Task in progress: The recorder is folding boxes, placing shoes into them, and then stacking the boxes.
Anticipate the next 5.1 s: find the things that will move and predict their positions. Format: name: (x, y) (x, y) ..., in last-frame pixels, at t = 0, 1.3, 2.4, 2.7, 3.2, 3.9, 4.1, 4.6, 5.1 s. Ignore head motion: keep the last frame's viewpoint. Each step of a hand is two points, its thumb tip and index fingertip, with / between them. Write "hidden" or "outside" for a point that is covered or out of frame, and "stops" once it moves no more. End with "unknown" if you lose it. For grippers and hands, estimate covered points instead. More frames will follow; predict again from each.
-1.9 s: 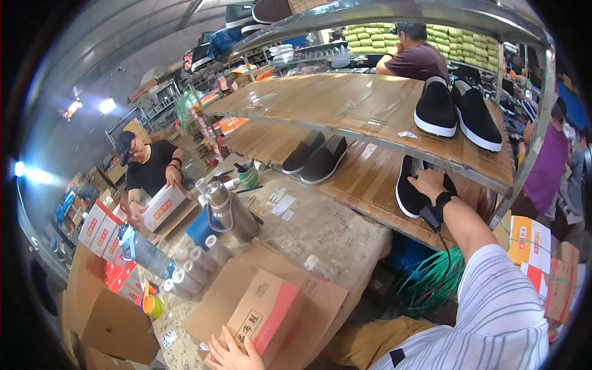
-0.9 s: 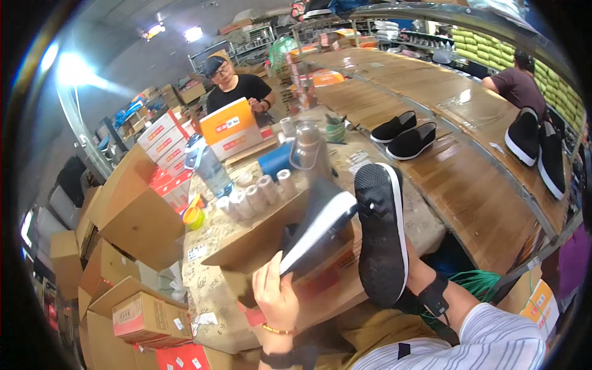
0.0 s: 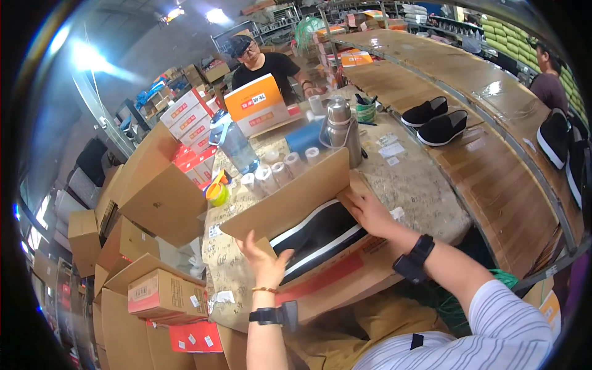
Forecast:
brown shoebox with red stripe: (310, 239) (310, 269) outside outside hidden hidden hidden hidden hidden
brown shoebox with red stripe: (306, 257) (306, 257) (306, 257) (306, 257) (315, 250) (308, 229) (312, 229) (314, 238) (340, 248)
left hand: (286, 255)/(246, 236) (283, 289)/(254, 273) outside (265, 327)/(243, 315) (275, 317)/(245, 301) (249, 241)/(251, 232) (274, 247)/(247, 231) (277, 253)/(251, 233) (286, 243)/(269, 226)
right hand: (354, 209)/(351, 196) (390, 190)/(367, 194) (351, 230)/(347, 220) (357, 216)/(352, 215) (388, 259)/(389, 229) (348, 237)/(341, 216) (323, 229)/(322, 219) (348, 207)/(342, 179) (394, 185)/(394, 174)

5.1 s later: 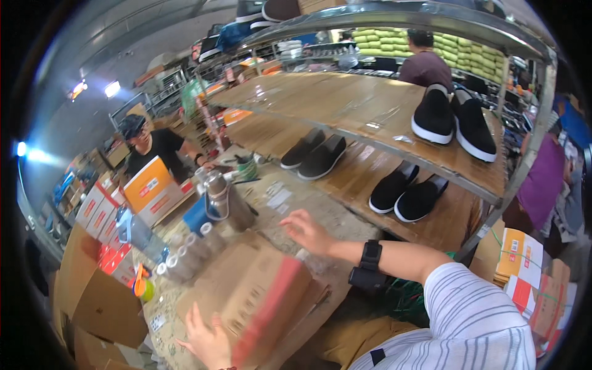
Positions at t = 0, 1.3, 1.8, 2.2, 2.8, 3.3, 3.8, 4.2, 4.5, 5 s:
brown shoebox with red stripe: (262, 305) (235, 296) (232, 291) (232, 291) (234, 303) (250, 312) (251, 312) (246, 353) hidden hidden
black slip-on shoe: (393, 188) (329, 264) (245, 279) (258, 311) (269, 314) hidden hidden hidden hidden hidden
black slip-on shoe: (421, 198) (346, 215) (313, 253) (263, 252) (249, 299) hidden hidden hidden hidden hidden
left hand: (213, 317)/(193, 306) (258, 326)/(252, 318) (248, 319)/(234, 303) (262, 334)/(259, 323) (236, 331)/(189, 323) (230, 352)/(220, 332) (268, 345)/(233, 319) outside unknown
right hand: (288, 232)/(286, 221) (325, 228)/(310, 221) (312, 255)/(295, 261) (272, 269)/(268, 259) (269, 253)/(268, 249) (290, 283)/(256, 272) (285, 289)/(260, 268) (279, 259)/(261, 282) (233, 303)/(221, 300) (240, 310)/(231, 305)

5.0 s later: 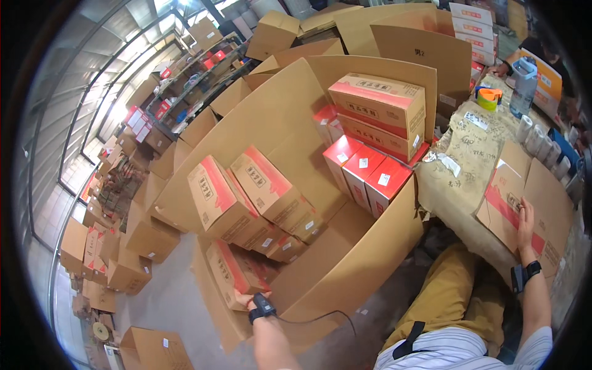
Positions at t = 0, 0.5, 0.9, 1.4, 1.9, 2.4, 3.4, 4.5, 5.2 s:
brown shoebox with red stripe: (527, 208) (527, 208) (527, 208) (531, 214) (562, 229) (539, 211) (548, 218) (545, 228) (543, 229)
left hand: (227, 282)/(244, 282) (234, 278)/(239, 276) (409, 233)/(402, 210) (481, 210)/(470, 187) (542, 203)/(535, 180) (523, 198)/(521, 151) (535, 189)/(541, 164) (537, 220)/(539, 194) (536, 220)/(540, 194)
right hand: (524, 209)/(522, 198) (515, 214)/(517, 201) (526, 224)/(531, 213) (535, 275)/(549, 261) unknown

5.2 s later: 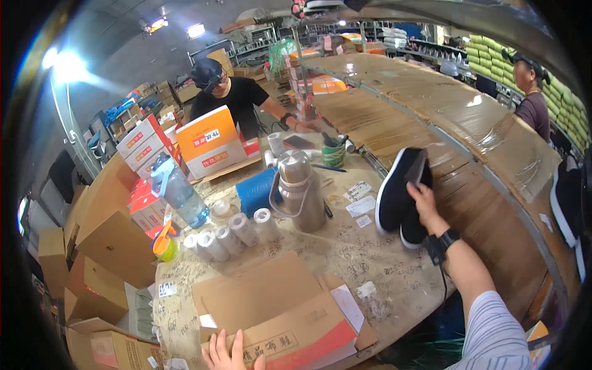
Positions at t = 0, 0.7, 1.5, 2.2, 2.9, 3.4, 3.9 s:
brown shoebox with red stripe: (287, 340) (265, 322) (243, 334) (265, 320) (269, 331) (269, 368) hidden
black slip-on shoe: (397, 190) (377, 340) (277, 329) (291, 346) hidden hidden hidden
black slip-on shoe: (418, 205) (447, 315) (356, 317) (272, 327) hidden hidden hidden
left hand: (262, 357)/(239, 332) (280, 363)/(274, 358) (266, 358)/(267, 351) (232, 345)/(203, 336) (270, 368)/(244, 328) outside unknown
right hand: (411, 185)/(408, 189) (424, 324)/(396, 320) (326, 342)/(317, 327) (320, 285)/(324, 281) (323, 333)/(285, 306) (360, 299)/(319, 305) (289, 312)/(278, 298)

